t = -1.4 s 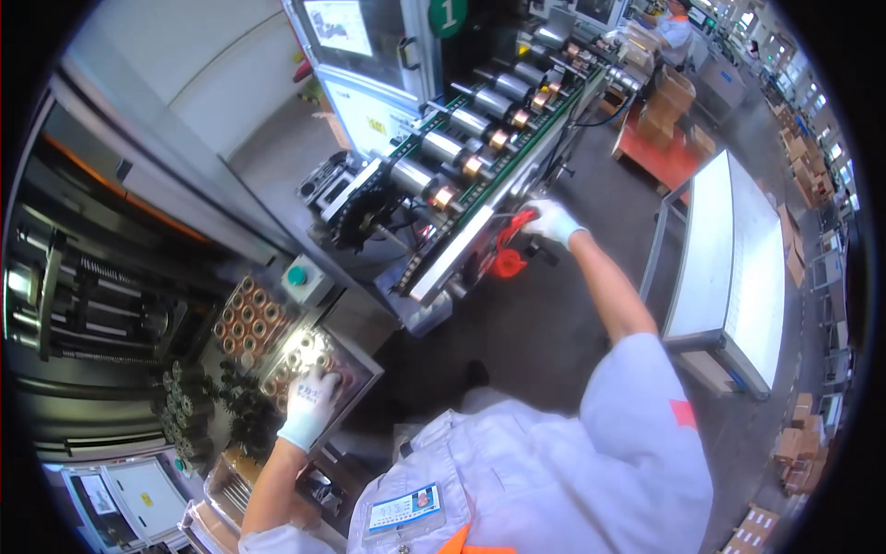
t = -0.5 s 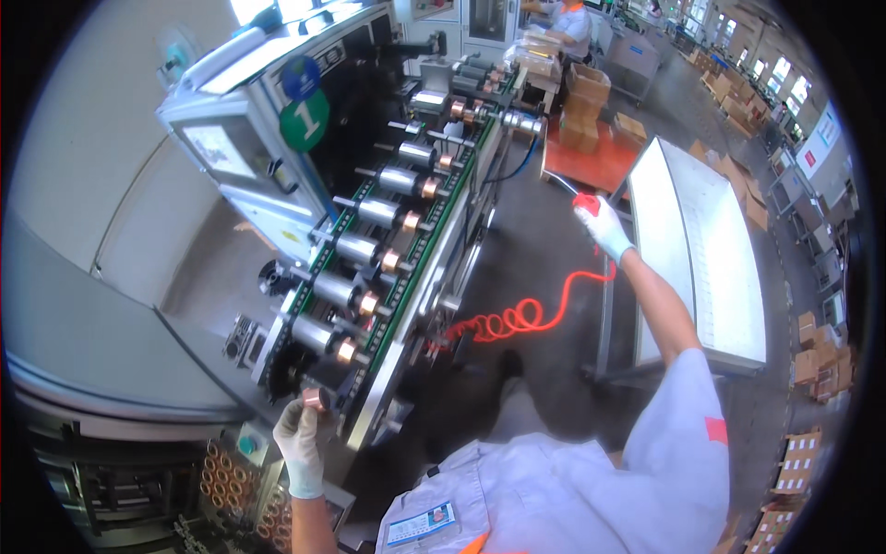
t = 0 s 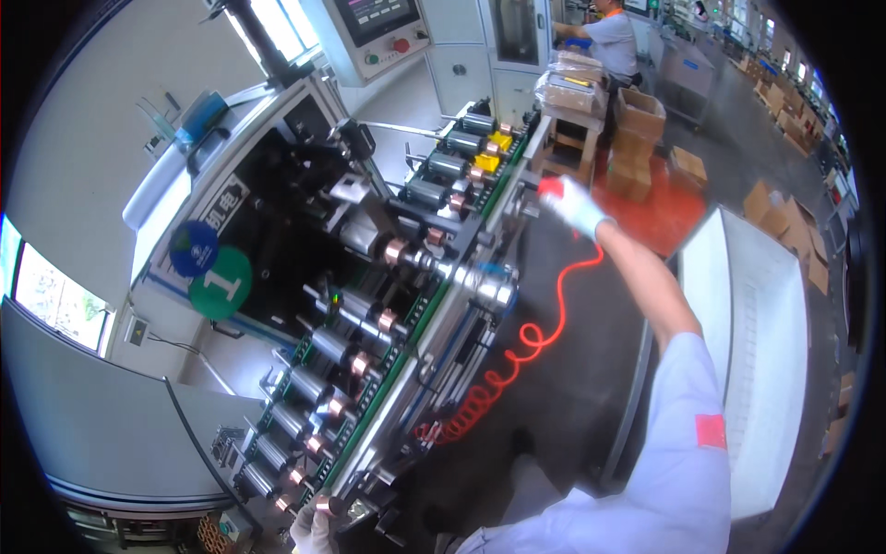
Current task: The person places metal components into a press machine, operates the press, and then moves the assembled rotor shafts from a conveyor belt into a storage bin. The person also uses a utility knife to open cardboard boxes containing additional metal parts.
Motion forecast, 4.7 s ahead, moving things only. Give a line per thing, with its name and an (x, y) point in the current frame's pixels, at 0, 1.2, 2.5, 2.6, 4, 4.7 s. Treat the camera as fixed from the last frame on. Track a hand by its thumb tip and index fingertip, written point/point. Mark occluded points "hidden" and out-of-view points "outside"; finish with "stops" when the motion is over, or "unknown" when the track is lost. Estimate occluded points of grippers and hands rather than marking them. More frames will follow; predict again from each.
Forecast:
red air blow gun with coiled hose: (551, 188) (386, 490) outside stops
copper commutator ring: (324, 506) outside outside outside (177, 521) (179, 516)
left hand: (320, 510)/(327, 510) outside outside outside (182, 516)/(180, 513) (196, 515)/(185, 508)
right hand: (546, 199)/(556, 192) (390, 510)/(395, 481) (196, 550)/(185, 528) (188, 543)/(177, 519) (252, 542)/(254, 522) (258, 534)/(238, 519)

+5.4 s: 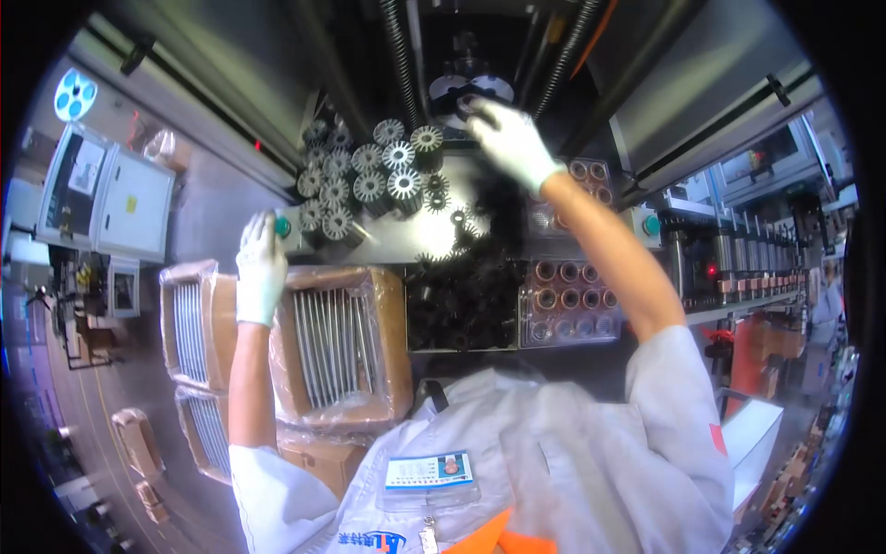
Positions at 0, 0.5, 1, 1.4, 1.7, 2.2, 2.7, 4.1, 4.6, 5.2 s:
black star-shaped end plate: (436, 201) (439, 194) (505, 197) (481, 48) (481, 60) (485, 76) hidden hidden hidden hidden
slotted steel rotor core: hidden (340, 224) (337, 234) (357, 226) (398, 168) (475, 27) (474, 73) (485, 71) stops
black star-shaped end plate: hidden hidden hidden hidden hidden (465, 224) (500, 198) (497, 58) (479, 54) hidden
steel shaft: hidden hidden hidden hidden hidden hidden hidden (386, 174) outside hidden
left hand: (271, 238)/(271, 214) (286, 249)/(283, 220) (338, 252)/(338, 228) (358, 253)/(342, 235) (393, 192)/(375, 174) (477, 53)/(471, 30) (470, 94)/(473, 65) (403, 208)/(389, 184) outside (630, 200)/(637, 172)
right hand: (471, 120)/(474, 106) (446, 218)/(446, 205) (516, 207)/(505, 190) (494, 53)/(485, 38) (496, 66)/(484, 55) (456, 223)/(462, 219) (507, 212)/(482, 188) (520, 83)/(497, 56) (645, 283)/(649, 253) (634, 377)/(634, 364)

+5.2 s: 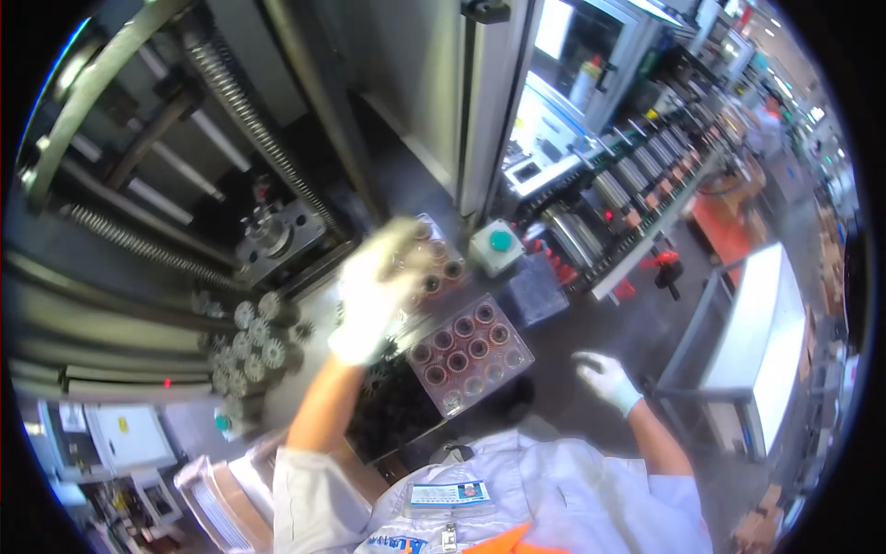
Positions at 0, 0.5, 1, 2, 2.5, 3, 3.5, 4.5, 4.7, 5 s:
pair of finished rotors with teal ends: hidden hidden hidden (702, 120) (704, 124) (716, 110) (735, 123) (799, 265) (801, 287) (796, 325)
pair of finished rotors with teal ends: hidden hidden hidden (713, 112) (714, 115) (720, 107) (736, 114) (797, 241) (799, 268) (797, 324)
left hand: (420, 264)/(414, 229) (561, 252)/(555, 232) (729, 300)/(727, 287) (705, 111)/(689, 115) (700, 122)/(695, 127) (719, 110)/(709, 113) (741, 123)/(729, 122) (807, 259)/(799, 262) (809, 277)/(801, 284) (804, 315)/(793, 330)
right hand: (581, 371)/(575, 358) (670, 370)/(664, 361) (725, 293)/(721, 286) (725, 108)/(717, 105) (710, 109)/(707, 115) (717, 107)/(714, 111) (741, 119)/(724, 113) (799, 224)/(790, 243) (803, 250)/(794, 269) (801, 317)/(792, 330)

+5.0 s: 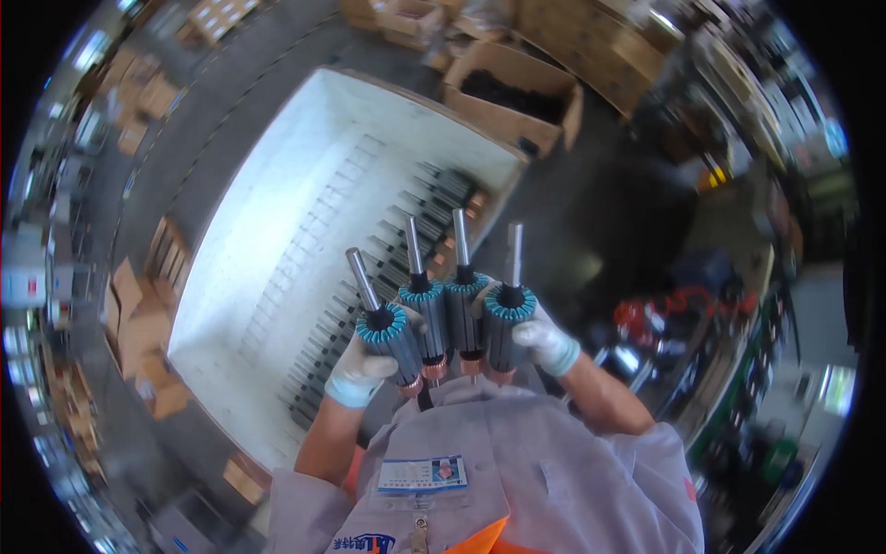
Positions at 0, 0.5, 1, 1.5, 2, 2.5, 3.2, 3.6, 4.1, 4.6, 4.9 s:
slotted steel rotor core: hidden hidden hidden hidden hidden hidden hidden (821, 238) (821, 238) (826, 244) (805, 218)
steel shaft: hidden hidden hidden hidden hidden hidden hidden (833, 236) (833, 236) (837, 238) (816, 209)
pair of finished rotors with teal ends: (408, 332) (383, 257) (423, 242) (428, 254) (429, 249) (429, 249) hidden hidden hidden hidden hidden
pair of finished rotors with teal ends: (487, 320) (413, 234) (445, 220) (452, 217) (451, 216) (451, 216) hidden hidden hidden hidden hidden
copper commutator ring: hidden hidden hidden hidden hidden hidden hidden (781, 198) (789, 196) (802, 190) (815, 235)
left hand: (391, 368)/(413, 318) (382, 252)/(392, 246) (427, 228)/(429, 226) (423, 253)/(415, 260) (428, 267)/(410, 270) (423, 263)/(395, 276) (735, 134)/(735, 135) (776, 194)/(780, 199) (787, 194)/(789, 196) (802, 188)/(801, 188) (812, 232)/(814, 233)
right hand: (516, 336)/(477, 307) (395, 233)/(392, 235) (432, 223)/(439, 216) (450, 213)/(460, 193) (473, 226)/(465, 221) (530, 187)/(515, 181) (735, 180)/(730, 185) (753, 207)/(749, 213) (808, 224)/(812, 240) (824, 234)/(822, 248) (800, 211)/(804, 228)

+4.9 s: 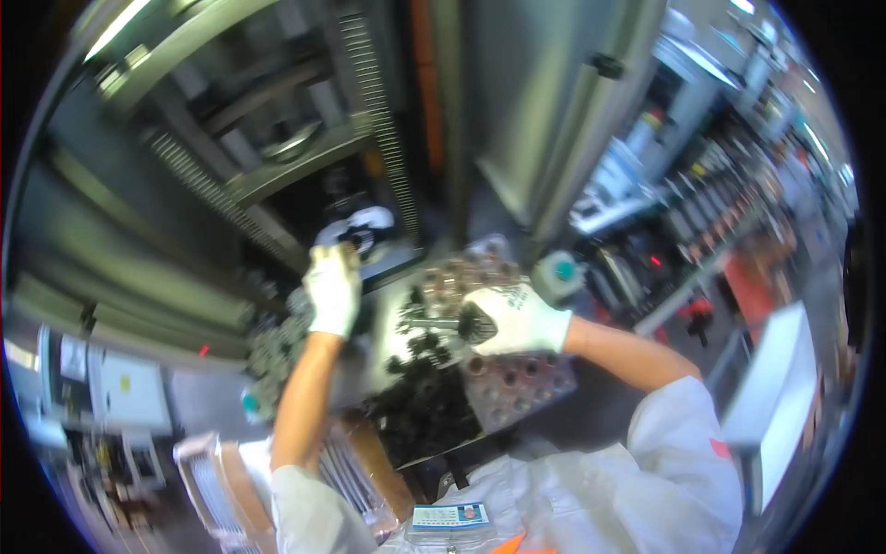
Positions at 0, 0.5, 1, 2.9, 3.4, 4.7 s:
slotted steel rotor core: (479, 324) (670, 228) (662, 231) hidden hidden hidden
steel shaft: (435, 324) (659, 204) hidden hidden hidden hidden
black star-shaped end plate: hidden hidden hidden (370, 244) (344, 199) hidden
slotted steel rotor core: hidden hidden hidden (340, 359) (314, 320) (340, 220)
left hand: (348, 259)/(343, 254) (355, 246)/(351, 241) (362, 235)/(345, 225) (342, 375)/(333, 363) (320, 340)/(298, 337) (336, 449)/(326, 439)
right hand: (476, 344)/(469, 303) (648, 236)/(663, 221) (644, 235)/(655, 209) (385, 259)/(371, 239) (354, 198)/(345, 187) (397, 352)/(387, 349)

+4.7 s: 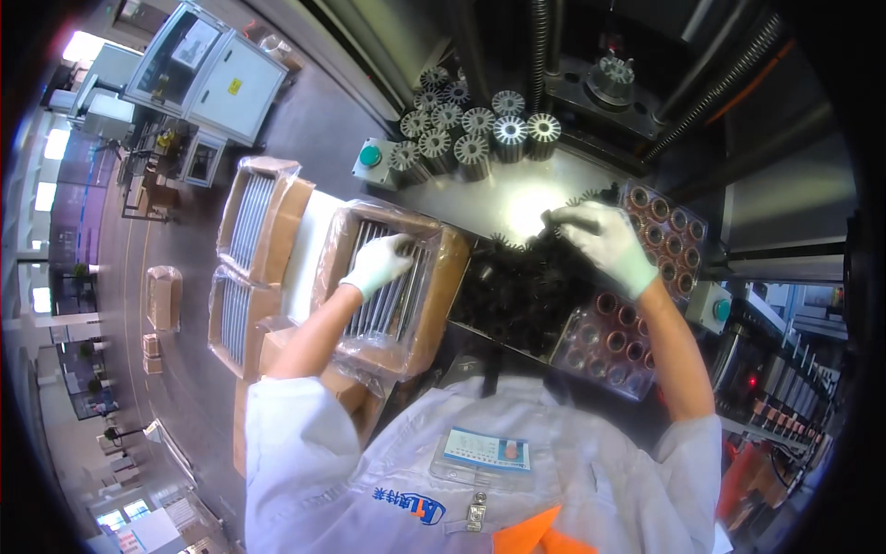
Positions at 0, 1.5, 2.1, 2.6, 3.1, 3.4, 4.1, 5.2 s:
black star-shaped end plate: (558, 222) (630, 64) (630, 64) hidden hidden hidden hidden hidden
steel shaft: (399, 263) (581, 39) outside hidden hidden hidden hidden hidden
yellow utility knife: hidden hidden hidden (277, 402) (277, 402) (271, 381) (309, 416) (297, 397)
left hand: (412, 259)/(409, 242) (596, 80)/(591, 73) outside (489, 266)/(482, 233) (317, 416)/(307, 400) (306, 408)/(272, 386) (317, 403)/(285, 378) (320, 399)/(296, 378)
right hand: (566, 230)/(557, 218) (655, 132)/(654, 98) (697, 359)/(703, 343) (714, 318)/(715, 301) (565, 342)/(559, 306) (305, 399)/(275, 373) (346, 425)/(317, 401) (326, 408)/(308, 384)

